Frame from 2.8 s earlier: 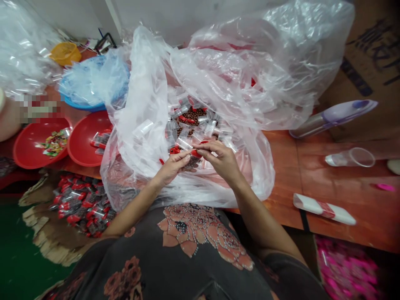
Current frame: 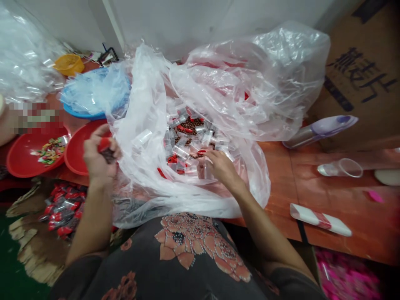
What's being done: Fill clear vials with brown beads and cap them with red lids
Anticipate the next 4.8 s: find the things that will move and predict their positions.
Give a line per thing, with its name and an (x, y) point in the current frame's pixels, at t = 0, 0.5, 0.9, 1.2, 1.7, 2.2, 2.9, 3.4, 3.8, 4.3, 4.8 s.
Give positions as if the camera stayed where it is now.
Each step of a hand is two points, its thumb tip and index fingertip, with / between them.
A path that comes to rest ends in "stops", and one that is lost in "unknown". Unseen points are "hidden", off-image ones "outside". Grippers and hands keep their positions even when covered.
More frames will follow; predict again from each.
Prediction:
clear vial of brown beads: hidden hidden hidden hidden hidden hidden (191, 144) (186, 146) (183, 145) (180, 146) (186, 152)
left hand: (102, 136)/(112, 129) (105, 119)/(103, 115) (184, 136)/(190, 138) (186, 149)/(189, 151) (187, 157)/(189, 161) (189, 159)/(191, 158) (195, 150)/(194, 139) (189, 151)/(190, 143) (185, 150)/(186, 141) (182, 151)/(183, 141) (188, 156)/(191, 148)
right hand: (204, 160)/(200, 154) (186, 147)/(178, 143) (197, 150)/(192, 144) (205, 144)/(202, 143) (183, 140)/(180, 138) (179, 143)/(177, 134) (209, 142)/(206, 140) (206, 145)/(200, 144) (199, 143)/(196, 144) (204, 144)/(202, 145) (211, 158)/(210, 156)

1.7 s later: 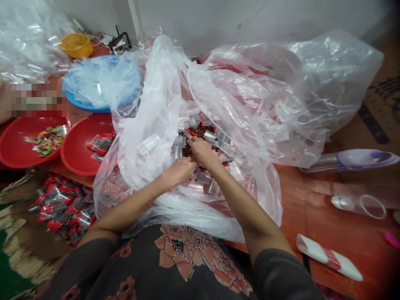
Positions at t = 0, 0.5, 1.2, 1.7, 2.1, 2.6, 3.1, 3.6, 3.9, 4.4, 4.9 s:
clear vial of brown beads: hidden hidden (203, 159) (197, 161) (194, 158) (191, 160) (197, 169) (203, 176) (208, 182) (210, 187) (213, 190)
red lid: hidden hidden hidden hidden hidden hidden hidden (228, 166) (219, 168) (209, 176) (213, 178)
left hand: (193, 168)/(195, 172) (197, 172)/(199, 171) (209, 168)/(207, 153) (201, 168)/(201, 156) (196, 165)/(197, 154) (193, 166)/(195, 154) (199, 175)/(202, 163) (206, 182)/(209, 171) (213, 190)/(216, 180) (214, 193)/(219, 185) (219, 196)/(225, 189)
right hand: (191, 148)/(188, 144) (188, 152)/(186, 141) (222, 158)/(218, 153) (216, 158)/(210, 155) (209, 154)/(205, 154) (213, 156)/(211, 155) (220, 172)/(218, 170) (238, 169)/(238, 166) (226, 178)/(224, 168) (221, 183)/(213, 174) (226, 185)/(219, 176)

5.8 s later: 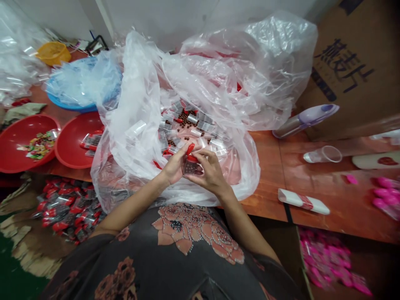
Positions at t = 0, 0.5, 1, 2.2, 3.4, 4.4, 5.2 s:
clear vial of brown beads: (193, 167) (190, 168) (183, 174) hidden hidden hidden hidden
red lid: (191, 154) (191, 158) (183, 165) hidden hidden hidden hidden
left hand: (189, 143)/(202, 148) (188, 150)/(195, 153) (181, 154)/(187, 152) (97, 117)/(97, 117) (167, 131)/(171, 130) (165, 137)/(170, 135) (175, 126)/(176, 124)
right hand: (187, 173)/(194, 152) (185, 172)/(188, 150) (179, 176)/(181, 160) (194, 129)/(192, 129) (176, 130)/(171, 126) (176, 135)/(171, 134) (183, 129)/(180, 123)

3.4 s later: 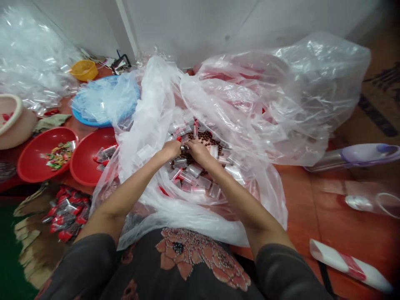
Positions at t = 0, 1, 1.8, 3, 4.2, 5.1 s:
clear vial of brown beads: hidden hidden (187, 153) (193, 172) (196, 200) (189, 197)
red lid: hidden hidden hidden (196, 163) (197, 184) (189, 189)
left hand: (179, 151)/(183, 150) (176, 159)/(181, 157) (188, 156)/(190, 150) (196, 179)/(200, 171) (194, 172)/(209, 183) (186, 178)/(188, 167)
right hand: (188, 150)/(183, 145) (188, 156)/(183, 154) (197, 156)/(194, 148) (202, 168)/(196, 163) (193, 205)/(197, 190) (186, 203)/(190, 180)

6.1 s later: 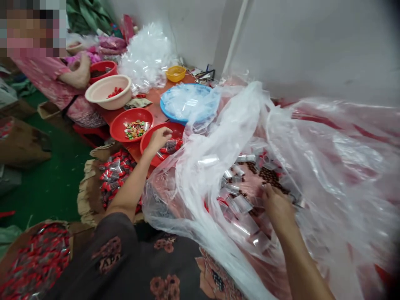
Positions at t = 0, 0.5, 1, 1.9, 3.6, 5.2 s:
clear vial of brown beads: (170, 145) (170, 147) (227, 210) (235, 226) hidden hidden
red lid: hidden hidden (233, 196) (238, 214) hidden hidden
left hand: (172, 136)/(174, 133) (173, 142)/(173, 132) (232, 202)/(234, 186) (245, 202)/(249, 199) (195, 151)/(196, 140) (265, 216)/(268, 203)
right hand: (266, 192)/(265, 189) (258, 189)/(263, 178) (215, 214)/(240, 183) (225, 226)/(239, 207) (248, 169)/(240, 163) (276, 207)/(268, 192)

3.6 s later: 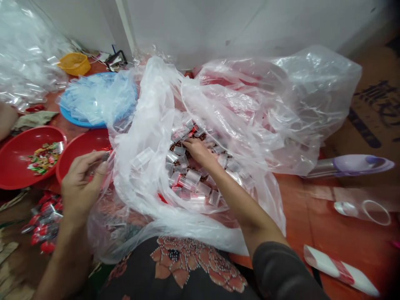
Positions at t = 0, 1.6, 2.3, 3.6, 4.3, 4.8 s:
clear vial of brown beads: hidden (194, 181) (182, 177) (197, 206) (203, 209) (207, 216)
red lid: hidden hidden hidden (207, 204) (214, 215) (217, 217)
left hand: (109, 164)/(105, 152) (197, 188)/(199, 174) (187, 182)/(185, 173) (207, 217)/(211, 201) (211, 219)/(215, 204) (212, 224)/(211, 207)
right hand: (186, 147)/(179, 145) (203, 176)/(195, 166) (194, 133)/(192, 132) (204, 216)/(207, 201) (218, 219)/(216, 212) (224, 226)/(221, 214)

